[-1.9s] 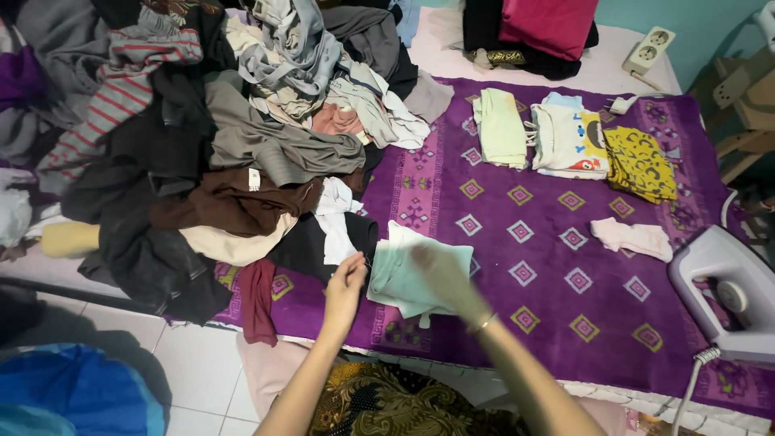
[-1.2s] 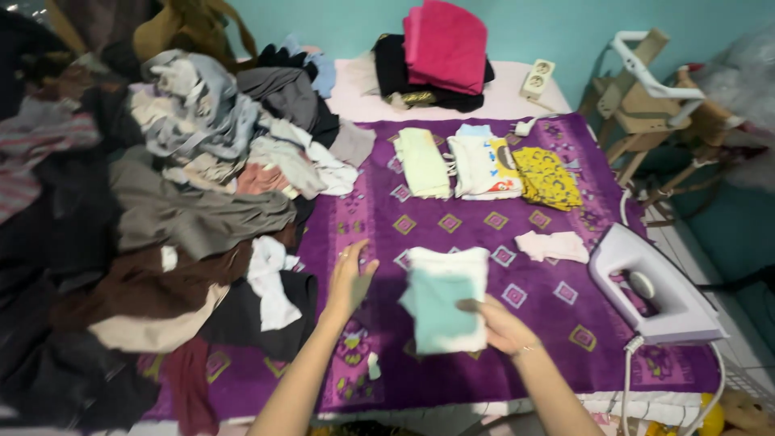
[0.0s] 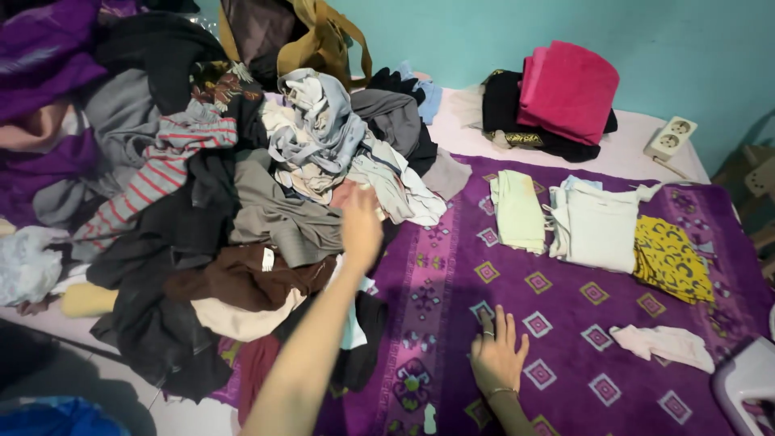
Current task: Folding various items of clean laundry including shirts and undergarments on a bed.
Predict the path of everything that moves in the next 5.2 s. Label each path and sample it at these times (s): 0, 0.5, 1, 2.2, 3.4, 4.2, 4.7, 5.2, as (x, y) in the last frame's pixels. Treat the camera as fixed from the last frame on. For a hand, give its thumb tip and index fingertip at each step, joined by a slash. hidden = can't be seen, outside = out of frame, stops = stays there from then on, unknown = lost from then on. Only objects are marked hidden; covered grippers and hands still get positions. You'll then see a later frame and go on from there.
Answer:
dusty pink bra: (346, 194) (380, 192) (509, 314) (516, 276) (519, 331) (541, 353) (539, 336) (544, 344)
left hand: (372, 215)/(368, 194) (369, 192)/(363, 182) (523, 273)/(523, 250) (472, 272)/(478, 253) (476, 268)/(478, 264) (494, 295)/(517, 298) (476, 231)/(514, 243) (506, 307)/(542, 283)
right hand: (478, 337)/(485, 313) (479, 333)/(488, 307) (537, 271)/(526, 247) (596, 272)/(587, 236) (576, 266)/(552, 280) (600, 323)/(581, 293) (649, 344)/(626, 337) (606, 327)/(585, 275)

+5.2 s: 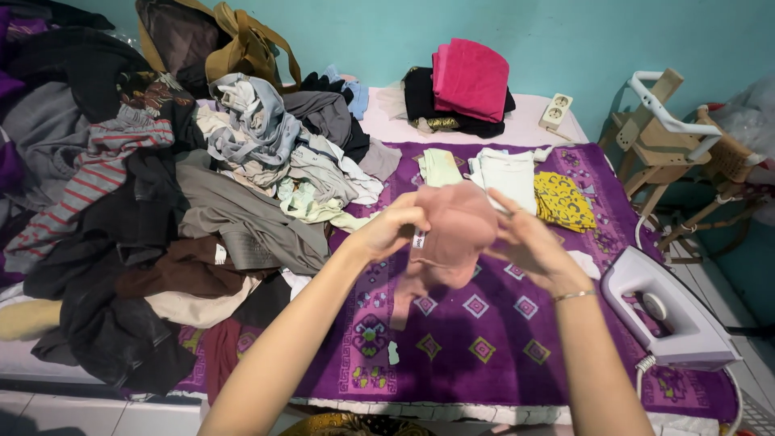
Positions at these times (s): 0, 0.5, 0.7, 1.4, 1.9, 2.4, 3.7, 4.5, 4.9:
dusty pink bra: (452, 233) (461, 205) (444, 252) (432, 325) (431, 319) (609, 268) (589, 323) stops
pale green underwear: (315, 203) (315, 203) (315, 203) (315, 203) (315, 203) (315, 203) (283, 168) (455, 269) (462, 266)
left hand: (426, 220)/(451, 200) (405, 228)/(431, 278) (417, 199)/(456, 211) (428, 305)/(437, 286) (416, 309)/(409, 299) (466, 259)/(466, 245) (356, 265)/(356, 249) (439, 251)/(439, 238) (432, 226)/(443, 226)
right hand: (496, 220)/(484, 194) (466, 214)/(467, 201) (465, 273)/(461, 261) (448, 344)/(454, 339) (436, 310)/(439, 308) (606, 274)/(606, 260) (392, 220)/(391, 211) (514, 204)/(507, 201) (492, 223)/(490, 207)

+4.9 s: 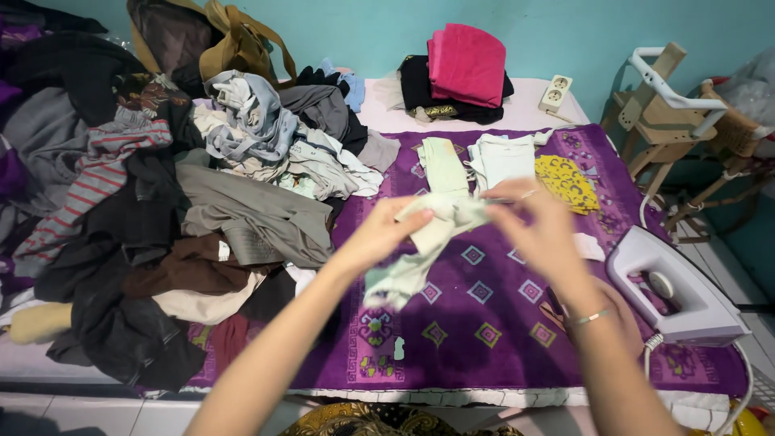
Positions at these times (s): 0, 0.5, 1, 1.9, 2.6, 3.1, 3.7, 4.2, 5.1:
pale green underwear: (426, 236) (442, 280) (451, 226) (448, 265) (446, 241) (441, 270) (436, 271) (437, 268) (446, 163)
left hand: (431, 215)/(442, 214) (447, 234)/(449, 244) (378, 200)/(365, 202) (366, 244)/(366, 231) (382, 270)/(389, 255) (404, 250)/(406, 227) (435, 311)/(434, 269) (452, 267)/(453, 260) (378, 278)/(370, 254)
right hand: (491, 209)/(488, 193) (460, 240)/(452, 225) (528, 232)/(506, 219) (539, 278)/(535, 275) (518, 289)/(516, 286) (479, 253)/(486, 219) (442, 313)/(440, 272) (460, 273)/(440, 269) (460, 212)/(456, 208)

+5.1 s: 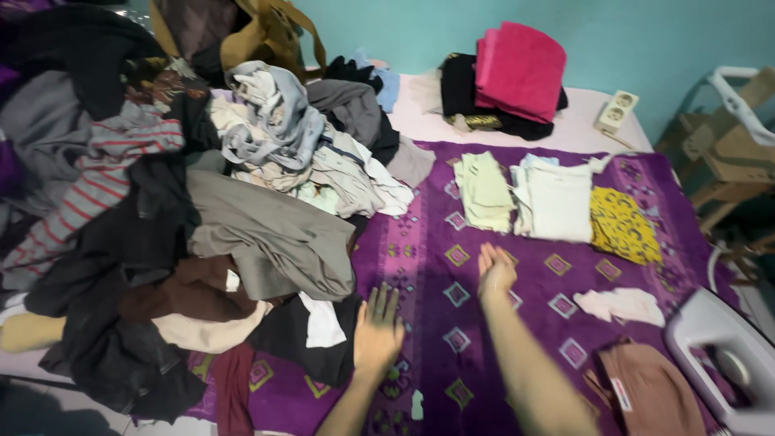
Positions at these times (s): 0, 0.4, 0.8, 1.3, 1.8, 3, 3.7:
grey briefs with dark waistband: (343, 177) (343, 177) (352, 205) (475, 336) (478, 344) (429, 341) (474, 327)
left hand: (399, 321)/(393, 293) (399, 323)/(392, 293) (397, 324)/(390, 293) (468, 312)/(492, 298) (383, 280)/(385, 273) (436, 278)/(441, 269) (343, 247)/(338, 243)
right hand: (495, 247)/(491, 241) (374, 209)/(387, 192) (376, 227)/(378, 218) (536, 381)/(536, 384) (526, 358)/(541, 328) (449, 301)/(445, 279) (640, 348)/(634, 349)

